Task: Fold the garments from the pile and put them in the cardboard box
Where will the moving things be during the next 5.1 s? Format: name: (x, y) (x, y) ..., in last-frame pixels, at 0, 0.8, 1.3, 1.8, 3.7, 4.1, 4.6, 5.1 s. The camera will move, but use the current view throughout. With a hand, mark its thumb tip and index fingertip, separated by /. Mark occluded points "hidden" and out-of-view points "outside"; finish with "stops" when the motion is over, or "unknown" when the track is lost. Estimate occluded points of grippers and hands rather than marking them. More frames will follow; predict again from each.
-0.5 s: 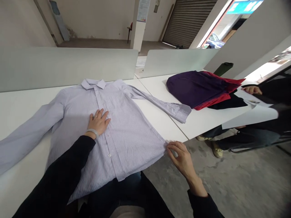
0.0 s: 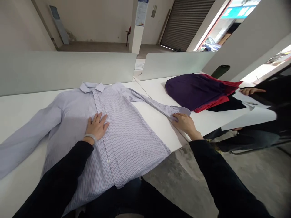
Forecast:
lavender striped button-up shirt: (103, 136) (100, 136) (99, 135) (103, 133) (99, 132) (99, 128) (96, 124) (100, 130)
left hand: (108, 122)/(106, 116) (120, 110)/(118, 105) (136, 109)/(132, 104) (115, 93)/(114, 90) unknown
right hand: (175, 119)/(173, 116) (196, 76)/(195, 73) (195, 72)/(195, 73) (145, 35)/(140, 37) (132, 101)/(129, 100) (132, 100)/(128, 99) (130, 101)/(127, 103) (129, 102)/(128, 103)

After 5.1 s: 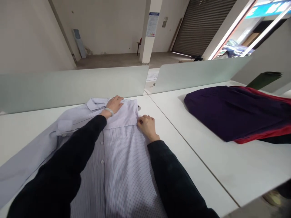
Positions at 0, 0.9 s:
lavender striped button-up shirt: (102, 157) (99, 152)
left hand: (122, 103)/(123, 100) (138, 101)/(136, 99)

